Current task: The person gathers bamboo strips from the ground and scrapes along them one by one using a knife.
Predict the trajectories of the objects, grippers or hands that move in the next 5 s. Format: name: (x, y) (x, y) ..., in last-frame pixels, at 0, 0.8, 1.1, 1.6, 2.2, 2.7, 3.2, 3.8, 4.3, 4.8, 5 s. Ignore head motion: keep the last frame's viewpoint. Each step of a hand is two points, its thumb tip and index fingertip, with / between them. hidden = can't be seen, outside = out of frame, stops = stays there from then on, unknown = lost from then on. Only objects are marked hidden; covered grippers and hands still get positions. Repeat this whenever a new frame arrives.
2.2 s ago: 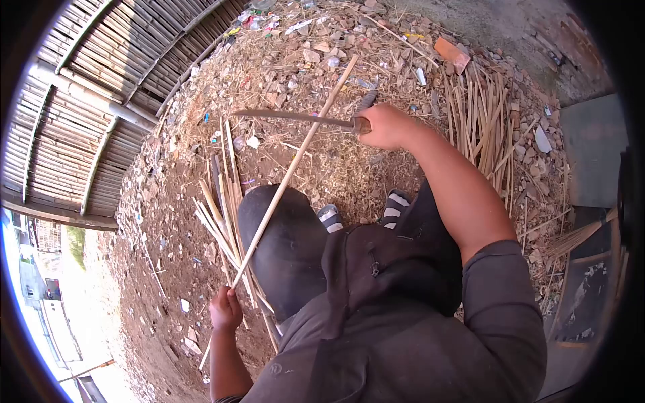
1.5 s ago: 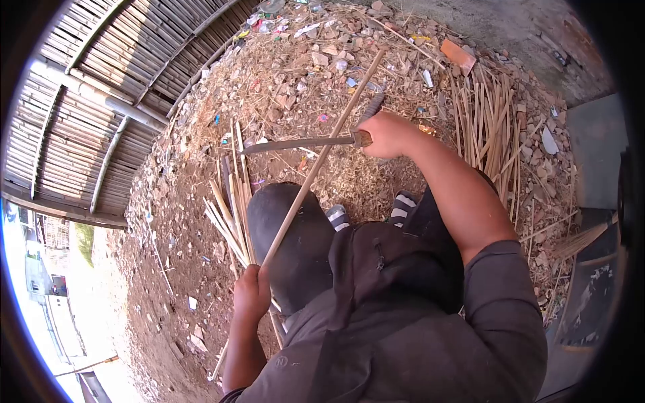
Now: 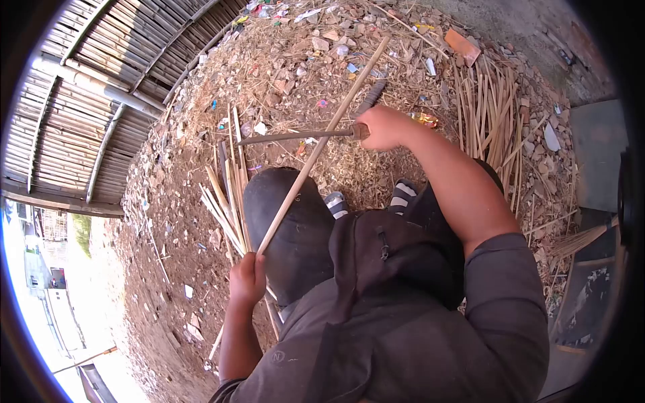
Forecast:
long bamboo strip: (293, 191) (291, 192) (289, 192) (281, 195) (279, 201) (278, 198) (273, 200) (274, 200) (277, 202) (274, 194) (274, 198)
long knife with wooden handle: (314, 134) (328, 91) (310, 144) (319, 137) (319, 127) (311, 124) (322, 102) (303, 143) (298, 165) (309, 111) (303, 127)
left hand: (262, 256)/(257, 265) (259, 260)/(256, 269) (261, 265)/(260, 270) (253, 259)/(252, 267) (254, 255)/(251, 266) (252, 254)/(251, 264) (247, 252)/(245, 265) (247, 253)/(247, 267) (250, 252)/(249, 267) stops
right hand: (366, 144)/(370, 134) (375, 122)/(376, 114) (363, 148)/(362, 139) (370, 140)/(369, 133) (357, 145)/(358, 135) (359, 148)/(359, 138) (362, 132)/(365, 126) (354, 157)/(356, 139) (349, 167)/(346, 154) (350, 142)/(352, 131) (354, 145)/(353, 135)

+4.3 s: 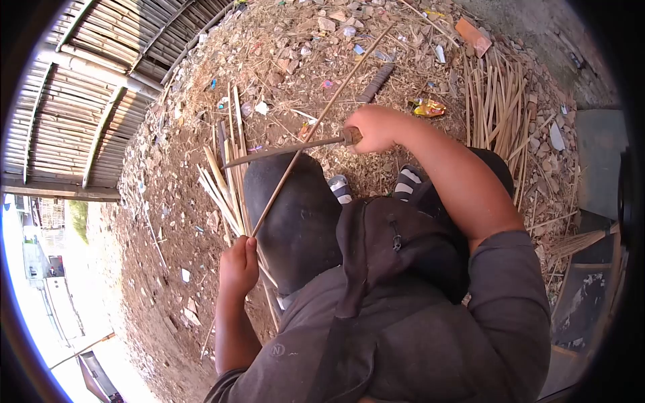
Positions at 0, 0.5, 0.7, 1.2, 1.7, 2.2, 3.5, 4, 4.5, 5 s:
long bamboo strip: (280, 185) (278, 177) (277, 181) (278, 174) (279, 175) (280, 175) (294, 165) (299, 166) (299, 157) (300, 157)
long knife with wooden handle: (304, 146) (317, 90) (311, 107) (308, 115) (306, 127) (302, 147) (305, 148) (312, 151) (326, 101) (339, 88)
left hand: (252, 239)/(250, 254) (253, 235)/(252, 248) (254, 237)/(251, 251) (253, 235)/(251, 250) (252, 234)/(248, 249) (252, 233)/(248, 248) (252, 246)/(254, 266) stops
right hand: (359, 151)/(355, 137) (360, 124)/(362, 113) (365, 128)/(364, 117) (357, 137)/(359, 125) (359, 140)/(360, 128) (360, 154)/(357, 139) (363, 141)/(365, 129) (370, 137)/(368, 126) (381, 114)/(380, 106) (389, 106)/(391, 95)

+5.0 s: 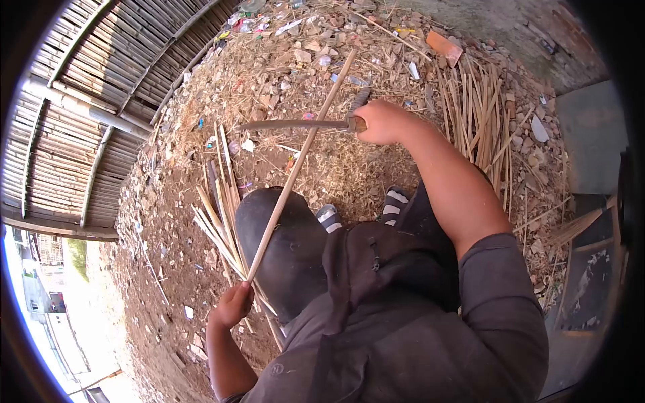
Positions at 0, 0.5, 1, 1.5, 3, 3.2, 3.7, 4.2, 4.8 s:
long bamboo strip: (285, 193) (274, 218) (267, 216) (269, 212) (267, 201) (268, 203) (267, 202) (270, 206) (272, 207)
long knife with wooden handle: (314, 124) (324, 113) (316, 127) (313, 133) (311, 112) (284, 190) (288, 171) (288, 158) (285, 187)
left hand: (246, 283)/(248, 300) (232, 301)/(230, 313) (233, 305)/(232, 314) (235, 298)/(233, 309) (246, 282)/(248, 296) stops
right hand: (363, 135)/(364, 124) (375, 126)/(379, 116) (374, 128)/(372, 122) (367, 137)/(368, 129) (348, 144)/(352, 135) (334, 184)/(332, 176) (336, 177)/(332, 169) (340, 170)/(337, 161) (335, 174)/(335, 165)

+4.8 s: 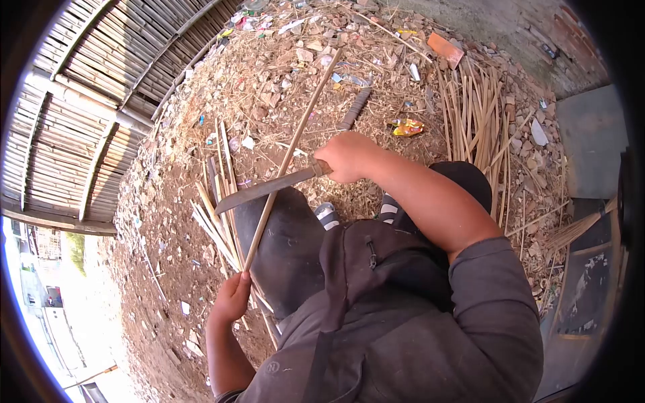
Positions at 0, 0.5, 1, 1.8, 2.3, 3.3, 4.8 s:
long bamboo strip: (270, 203) (272, 197) (270, 197) (273, 190) (265, 206) (291, 199) (276, 185)
long knife with wooden handle: (283, 182) (285, 191) (280, 204) (291, 133) (341, 68) (327, 63) (283, 158)
left hand: (245, 274)/(249, 289) (244, 273)/(244, 290) (246, 273)/(249, 294) (238, 270)/(241, 288) (241, 271)/(241, 281) (250, 300)/(243, 311) (247, 269)/(244, 284)
right hand: (333, 171)/(333, 162) (339, 171)/(335, 164) (332, 177)/(328, 170) (340, 150)/(339, 142) (349, 115)/(355, 117) (345, 105)/(349, 97) (336, 165)/(333, 160)

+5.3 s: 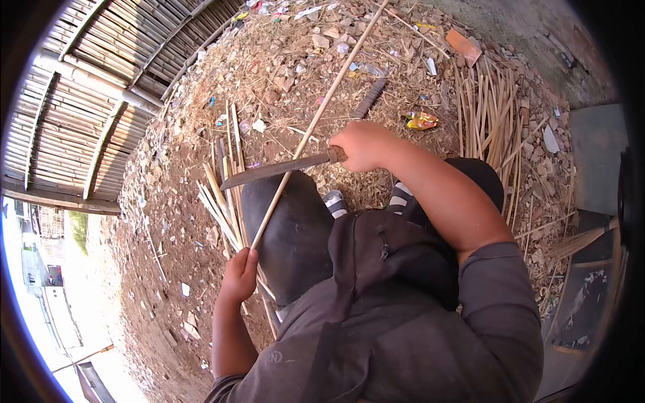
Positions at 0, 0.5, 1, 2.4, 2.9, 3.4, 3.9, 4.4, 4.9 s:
long knife with wooden handle: (293, 165) (305, 140) (300, 137) (296, 148) (297, 167) (311, 133) (319, 117) (325, 105) (297, 148)
right hand: (349, 160)/(347, 151) (357, 150)/(357, 144) (348, 155)/(348, 144) (348, 158)/(347, 151) (351, 158)/(346, 147) (358, 153)/(354, 139) (359, 140)/(356, 130) (367, 131)/(365, 124) (349, 157)/(350, 143)

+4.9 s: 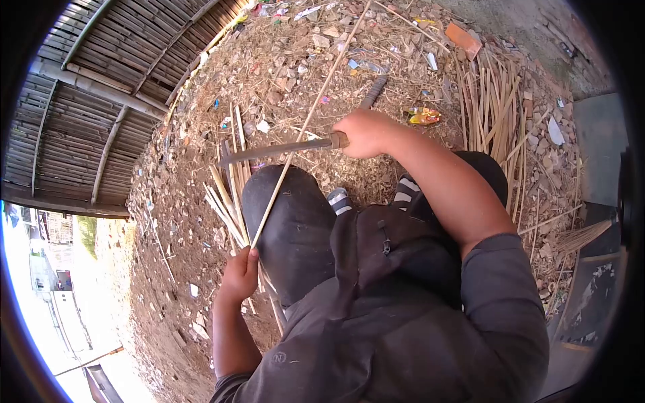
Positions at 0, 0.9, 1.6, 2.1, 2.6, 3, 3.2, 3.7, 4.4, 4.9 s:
long knife with wooden handle: (296, 146) (300, 141) (301, 139) (299, 137) (297, 134) (304, 134) (298, 169) (301, 158) (306, 128) (300, 152)
left hand: (255, 250)/(252, 261) (259, 247)/(258, 261) (257, 256)/(258, 268) (255, 254)/(259, 269) (256, 256)/(260, 270) (256, 258)/(260, 273) (257, 258)/(262, 275) (254, 267)/(256, 283) (249, 266)/(251, 271) (246, 261)/(247, 273)
right hand: (349, 153)/(349, 139) (350, 156)/(347, 152) (349, 144)/(347, 139) (351, 146)/(348, 141) (352, 143)/(346, 136) (355, 139)/(354, 131) (346, 151)/(342, 144) (348, 143)/(347, 134) (354, 128)/(352, 117) (350, 139)/(345, 129)

